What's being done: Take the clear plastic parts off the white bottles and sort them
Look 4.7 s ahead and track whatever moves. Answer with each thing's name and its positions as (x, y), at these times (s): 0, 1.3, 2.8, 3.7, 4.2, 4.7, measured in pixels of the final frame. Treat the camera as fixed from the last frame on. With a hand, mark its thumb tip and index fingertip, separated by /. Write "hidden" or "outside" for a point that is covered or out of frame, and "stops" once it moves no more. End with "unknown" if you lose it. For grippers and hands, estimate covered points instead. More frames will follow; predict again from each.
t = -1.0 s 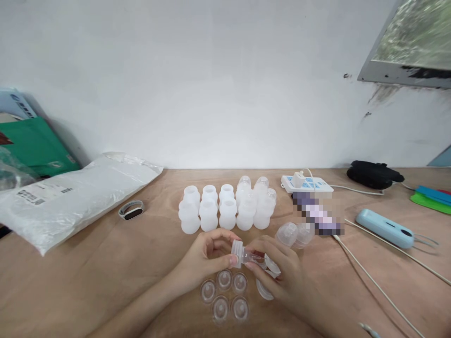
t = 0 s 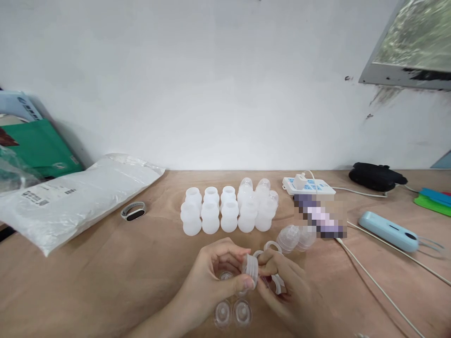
clear screw ring: (251, 270) (249, 268) (268, 265) (266, 271) stops
clear bottle nipple: (245, 269) (241, 266) (226, 254) (210, 271) (208, 282) (209, 286)
clear bottle nipple: (211, 293) (211, 293) (211, 293) (211, 293) (207, 307) (206, 320)
left hand: (258, 284)/(255, 258) (252, 272)/(249, 283) (229, 248)/(229, 258) (208, 266)/(210, 271) (202, 275)/(207, 282) (211, 271)/(214, 275)
right hand: (261, 272)/(264, 285) (244, 280)/(244, 259) (266, 276)/(263, 267) (263, 263)/(260, 260) (268, 244)/(265, 251) (280, 241)/(283, 257)

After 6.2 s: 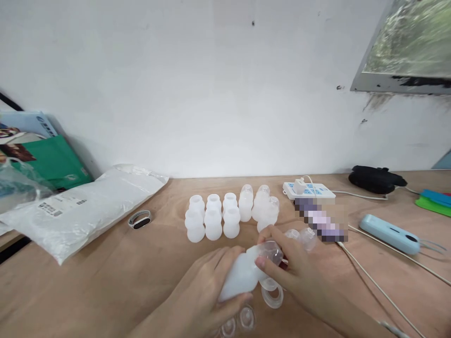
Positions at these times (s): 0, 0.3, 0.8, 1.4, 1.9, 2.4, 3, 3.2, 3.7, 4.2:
white bottle: (240, 276) (236, 308) (221, 277) (235, 284) (235, 304) (236, 298) (227, 293) (224, 300) (226, 272) (243, 242)
clear dome cap: (271, 253) (316, 231) (305, 259) stops
clear screw ring: (257, 260) (260, 289) (237, 247) (253, 278) (258, 293) (257, 289) (258, 286) (259, 289) (259, 295) (266, 264)
clear pointed spout: (270, 254) (274, 277) (244, 233) (263, 273) (268, 292) (268, 287) (268, 278) (273, 279) (271, 291) (273, 262)
left hand: (252, 297)/(252, 262) (248, 334)/(258, 316) (234, 276)/(229, 243) (230, 290)/(243, 266) (236, 316)/(242, 277) (234, 305)/(244, 276) (240, 317)/(236, 266) (232, 302)/(239, 282) (231, 286)/(228, 252) (220, 268)/(216, 235)
right hand: (255, 259)/(260, 259) (313, 217)/(309, 229) (308, 262)/(309, 255) (249, 281)/(247, 278) (252, 307)/(247, 289) (254, 301)/(245, 274) (267, 293)/(254, 294) (275, 291)/(258, 300) (261, 308)/(250, 274) (267, 271)/(259, 252)

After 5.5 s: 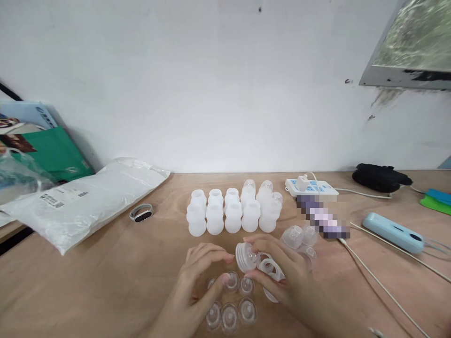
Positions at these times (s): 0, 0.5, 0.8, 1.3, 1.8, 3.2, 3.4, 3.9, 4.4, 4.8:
clear screw ring: (245, 257) (239, 285) (237, 285) (240, 307) (255, 287) hidden hidden hidden (295, 266) (295, 266)
clear pointed spout: (255, 257) (250, 282) (247, 282) (253, 302) (242, 301) (218, 266) (233, 287) (230, 300) stops
white bottle: (247, 198) (247, 198) (247, 198) (247, 198) (247, 198) (247, 198) (247, 198) (247, 198) (248, 199) (252, 182)
clear dome cap: (249, 185) (249, 185) (249, 185) (249, 185) (249, 185) (249, 185) (249, 185) (249, 185) (250, 184) (273, 162)
clear screw ring: (249, 192) (249, 192) (249, 192) (249, 192) (249, 192) (249, 192) (249, 192) (249, 192) (248, 191) (264, 168)
left hand: (227, 272)/(236, 263) (238, 285)/(245, 302) (243, 291)/(243, 312) (248, 308)/(241, 318) (239, 296)/(234, 312) (221, 256)/(216, 272) (228, 274)/(223, 292) (222, 269)/(218, 283) (218, 257)/(218, 268) (215, 257)/(220, 246)
right hand: (248, 270)/(250, 256) (250, 302)/(241, 293) (247, 296)/(234, 285) outside/(233, 299) (271, 309)/(250, 268) (280, 242)/(266, 244) (280, 241)/(266, 245) (277, 232)/(266, 234) (251, 188)/(249, 182) (267, 164)/(263, 160)

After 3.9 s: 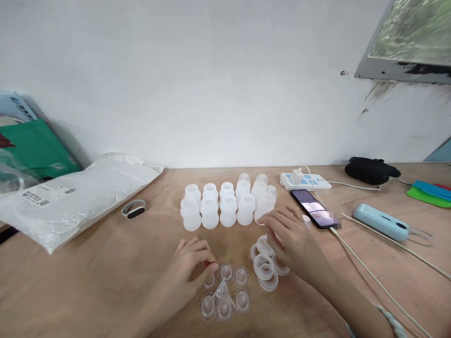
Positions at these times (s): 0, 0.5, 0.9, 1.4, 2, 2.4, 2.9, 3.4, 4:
white bottle: (242, 192) (241, 192) (245, 175) (221, 276) (201, 257) (209, 262) (214, 279) (214, 273) (216, 275)
clear dome cap: (244, 178) (243, 178) (265, 154) (255, 254) (322, 232) (309, 245) (302, 246) stops
clear screw ring: (243, 185) (242, 185) (257, 161) (244, 260) (221, 241) (230, 249) (238, 267) (238, 264) (240, 263)
clear pointed spout: hidden hidden hidden (254, 256) (230, 231) (241, 242) (250, 267) (248, 261) (250, 263)
left hand: (215, 262)/(212, 276) (212, 250)/(212, 262) (208, 251)/(213, 240) (231, 289)/(230, 253) (211, 261)/(209, 235) (215, 268)/(216, 241) (220, 287)/(224, 254) (221, 278)/(225, 249) (218, 277)/(225, 249)
right hand: (270, 225)/(259, 227) (245, 182)/(243, 176) (259, 157)/(256, 153) (253, 251)/(255, 258) (324, 220)/(329, 223) (288, 237)/(286, 235) (231, 276)/(234, 268) (239, 278)/(231, 257) (239, 274)/(235, 257)

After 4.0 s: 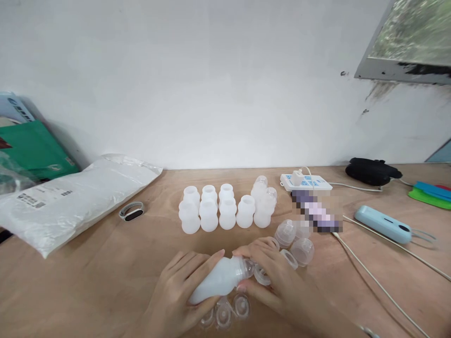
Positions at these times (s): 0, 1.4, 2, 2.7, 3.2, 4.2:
white bottle: (245, 213) (245, 213) (243, 201) (243, 195) stops
white bottle: (215, 281) (246, 228) (244, 223) (244, 217) (246, 214) (246, 214)
clear screw ring: (240, 269) (261, 241) (258, 232) (253, 232) (246, 244) (223, 286)
clear pointed spout: (249, 268) (266, 244) (262, 233) (256, 231) (252, 243) (233, 284)
left hand: (217, 283)/(224, 254) (207, 276)/(205, 241) (205, 274)/(206, 244) (206, 275)/(208, 246) (205, 273)/(211, 246) (225, 285)/(228, 311)
right hand: (239, 280)/(234, 262) (256, 241)/(255, 230) (253, 229)/(253, 217) (249, 236)/(249, 227) (243, 249)/(243, 239) (232, 301)/(231, 298)

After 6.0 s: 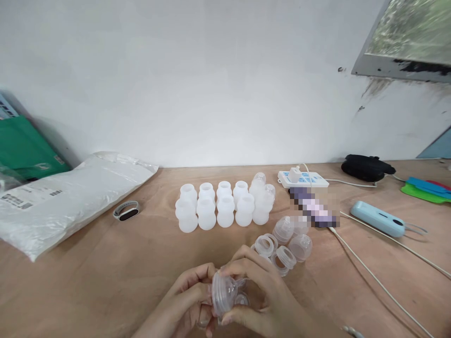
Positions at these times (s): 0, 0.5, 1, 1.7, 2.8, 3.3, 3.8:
clear screw ring: (221, 294) (221, 288) (221, 302) (289, 218) (275, 231) (300, 282) (300, 289)
clear pointed spout: (232, 288) (233, 286) (235, 297) (196, 249) hidden (188, 308) (188, 308)
left hand: (225, 286)/(220, 299) (223, 279)/(226, 292) (232, 291)/(240, 294) (197, 244)/(196, 259) unknown
right hand: (216, 321)/(218, 286) (222, 310)/(216, 280) (219, 330)/(217, 295) (290, 222)/(286, 208) (276, 240)/(265, 228) (298, 283)/(289, 276) (301, 295)/(288, 284)

